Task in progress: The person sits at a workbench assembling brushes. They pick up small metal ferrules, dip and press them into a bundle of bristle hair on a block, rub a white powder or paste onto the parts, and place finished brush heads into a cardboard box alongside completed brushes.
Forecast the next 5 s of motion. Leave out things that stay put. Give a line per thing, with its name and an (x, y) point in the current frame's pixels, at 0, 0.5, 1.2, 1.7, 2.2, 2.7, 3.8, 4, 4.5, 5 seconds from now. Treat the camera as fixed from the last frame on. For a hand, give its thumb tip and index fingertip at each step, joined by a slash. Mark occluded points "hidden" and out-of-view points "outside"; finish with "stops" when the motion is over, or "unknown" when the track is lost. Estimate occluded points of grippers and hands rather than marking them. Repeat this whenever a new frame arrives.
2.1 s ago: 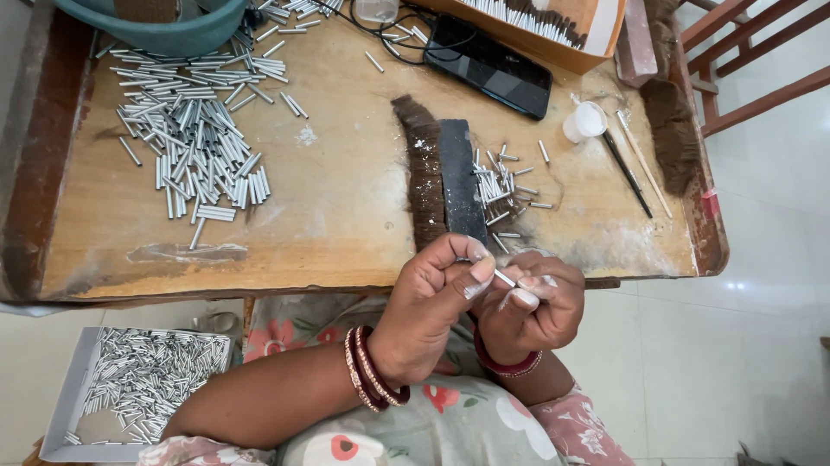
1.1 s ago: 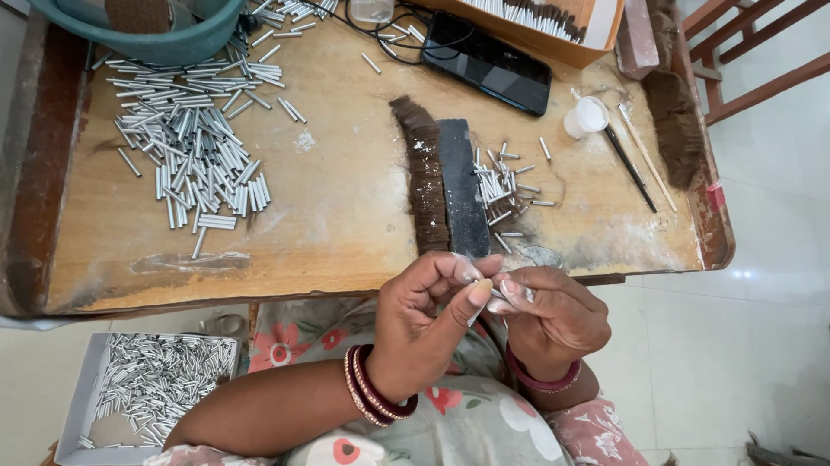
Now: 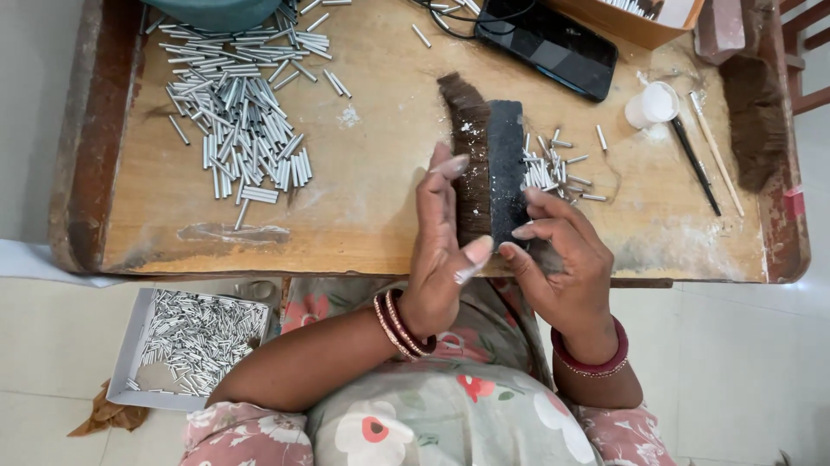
small metal ferrule: hidden hidden hidden hidden hidden hidden (544, 260) (545, 269) (535, 270) (535, 279)
tuft of brown bristles: hidden hidden (507, 262) (508, 265) (489, 260) (520, 261) (564, 268) (559, 275) (519, 259) (520, 268)
left hand: (486, 243)/(454, 157) (454, 246)/(451, 200) (483, 256)/(470, 227) (494, 268)/(485, 268) (487, 277)/(483, 281) (310, 78)/(312, 70) (522, 251)/(528, 248) (525, 260)/(535, 254) (513, 264)/(520, 253) (513, 272)/(523, 262)
right hand: (506, 246)/(522, 231) (477, 232)/(485, 233) (524, 262)/(538, 252) (526, 268)/(525, 265) (490, 284)/(502, 265) (569, 263)/(573, 251) (565, 276)/(573, 263) (550, 275)/(568, 272) (534, 281)/(564, 267) (533, 277)/(552, 272)

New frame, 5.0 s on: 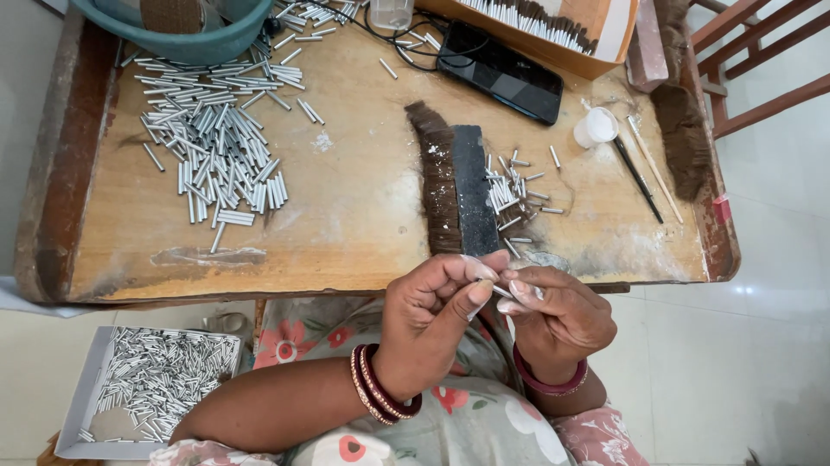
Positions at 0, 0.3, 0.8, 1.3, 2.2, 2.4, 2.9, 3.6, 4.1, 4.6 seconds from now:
tuft of brown bristles: hidden hidden hidden hidden hidden (445, 259) (495, 268) (480, 272) (487, 285) (498, 281)
left hand: (482, 288)/(490, 278) (478, 289)/(480, 282) (476, 289)/(485, 281) (454, 268)/(440, 178) (434, 270)/(435, 238) (443, 269)/(438, 252) (483, 277)/(472, 277) (475, 287)/(471, 286) (380, 198)/(380, 190) (276, 93)/(274, 83)
right hand: (500, 291)/(517, 286) (495, 288)/(509, 284) (495, 290)/(513, 293) (506, 236)/(519, 216) (452, 256)/(460, 259) (456, 259)/(463, 257) (495, 280)/(508, 278) (477, 306)/(487, 264) (509, 279)/(515, 270) (529, 274)/(535, 264)

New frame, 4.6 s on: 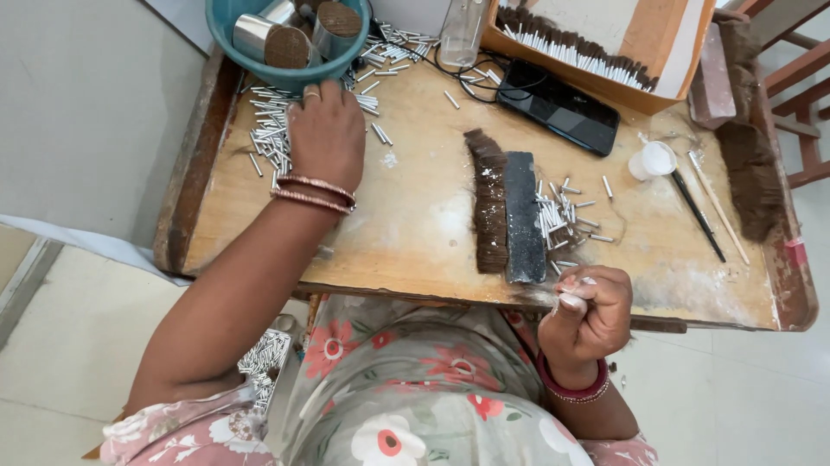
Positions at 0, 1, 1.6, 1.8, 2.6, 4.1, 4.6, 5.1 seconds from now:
small metal ferrule: hidden (556, 305) (552, 313) (551, 316) (539, 314) hidden hidden hidden
tuft of brown bristles: (538, 298) (570, 313) (541, 302) (539, 306) (526, 306) hidden hidden hidden
tuft of brown bristles: hidden hidden hidden hidden hidden hidden (498, 274) (527, 286)
left hand: (350, 119)/(349, 111) (537, 294)/(544, 291) (530, 305)/(536, 296) (533, 308)/(538, 301) (520, 310)/(526, 302) (460, 259)/(448, 214) (481, 279)/(474, 272) (519, 290)/(512, 290)
right hand: (570, 293)/(577, 285) (570, 314)/(591, 311) (557, 309)/(577, 308) (551, 308)/(568, 308) (536, 311)/(555, 313) (492, 268)/(498, 268) (511, 271)/(516, 269) (531, 293)/(537, 285)

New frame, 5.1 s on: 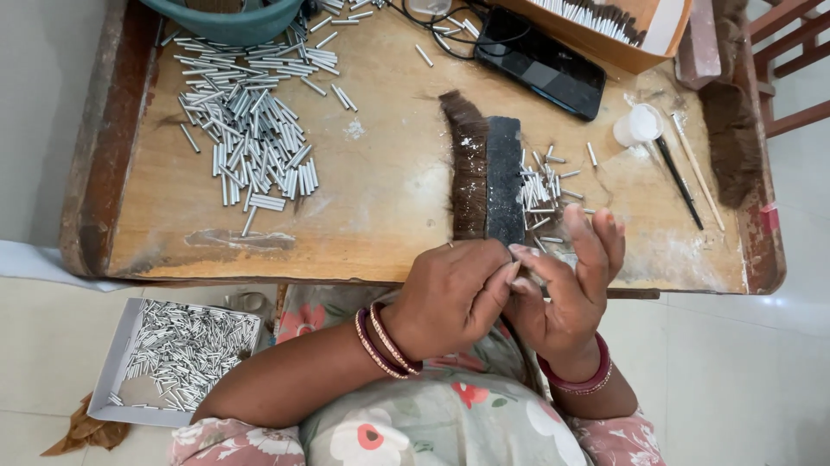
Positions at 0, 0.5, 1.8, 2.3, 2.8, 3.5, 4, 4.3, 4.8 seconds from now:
small metal ferrule: hidden hidden hidden (550, 274) (549, 278) (542, 293) (538, 297) hidden hidden
tuft of brown bristles: (517, 264) (505, 269) (531, 274) (566, 281) (535, 268) (526, 283) (525, 288) hidden hidden
left hand: (510, 270)/(503, 270) (500, 281)/(496, 280) (505, 242)/(516, 226) (529, 263)/(536, 261) (528, 273)/(533, 262) (521, 290)/(527, 283) (519, 292)/(519, 281) (485, 263)/(479, 174) (471, 240)/(438, 173)
right hand: (521, 271)/(527, 260) (504, 303)/(516, 262) (564, 279)/(561, 267) (575, 292)/(581, 278) (547, 300)/(580, 280) (545, 287)/(560, 288) (530, 287)/(551, 289) (543, 236)/(559, 213) (491, 255)/(498, 246)

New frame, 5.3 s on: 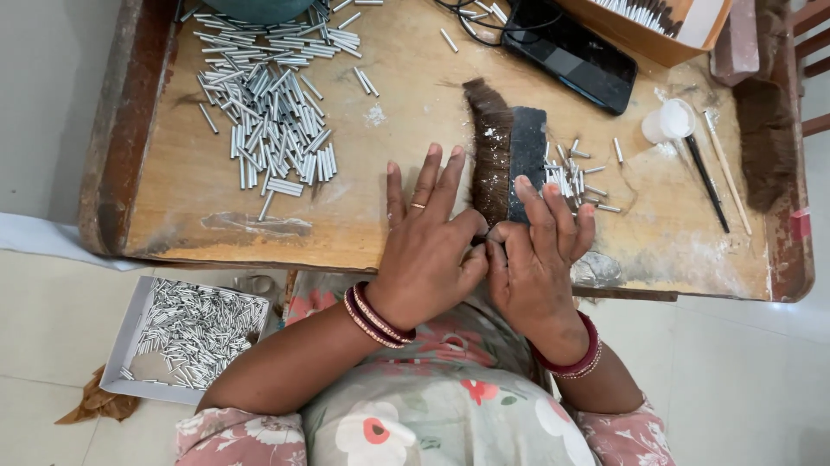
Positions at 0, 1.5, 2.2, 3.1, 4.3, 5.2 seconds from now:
small metal ferrule: hidden hidden hidden (553, 256) (552, 290) hidden
tuft of brown bristles: (481, 238) (510, 263) (549, 267) (569, 266) (538, 279) hidden
left hand: (477, 250)/(471, 230) (513, 275)/(500, 282) (342, 56)/(344, 51) (534, 247)/(536, 243) (532, 284)/(534, 275) (517, 268)/(504, 178)
right hand: (493, 241)/(498, 237) (508, 275)/(518, 263) (581, 269)/(583, 260) (582, 274)/(579, 260) (548, 281)/(568, 280) (522, 252)/(535, 237)

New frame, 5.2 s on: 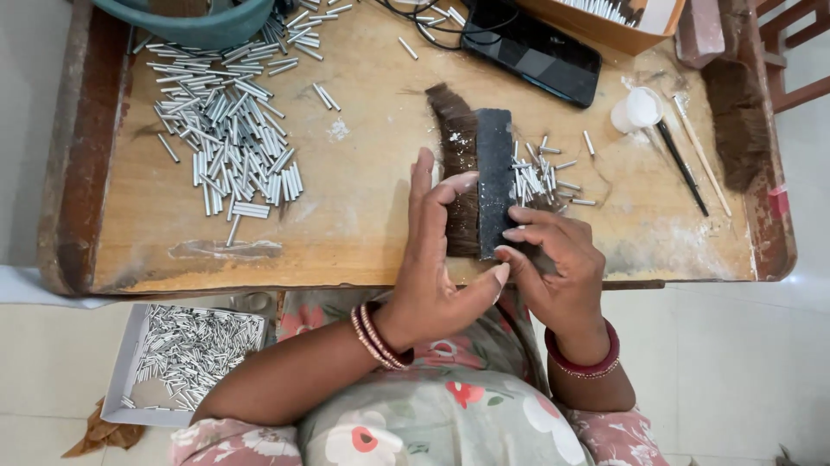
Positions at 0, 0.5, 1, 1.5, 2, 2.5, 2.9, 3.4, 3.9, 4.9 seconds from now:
small metal ferrule: hidden hidden hidden hidden hidden hidden hidden hidden (542, 249) (540, 273)
tuft of brown bristles: hidden hidden (473, 237) (510, 255) (496, 252) (500, 266) (520, 266) (527, 258) (557, 258) (520, 261)
left hand: (495, 264)/(471, 174) (438, 241)/(431, 192) (453, 249)/(448, 238) (505, 267)/(497, 265) (488, 268)/(484, 265) (448, 220)/(450, 212) (328, 71)/(330, 69) (367, 96)/(370, 81) (524, 243)/(526, 238) (516, 271)/(523, 260)
right hand: (501, 248)/(514, 232) (466, 237)/(473, 237) (491, 238)/(498, 233) (515, 263)/(521, 261) (498, 286)/(511, 243) (530, 259)/(539, 264) (566, 265)/(572, 252) (560, 259)/(563, 251) (572, 270)/(568, 258) (549, 278)/(574, 279)

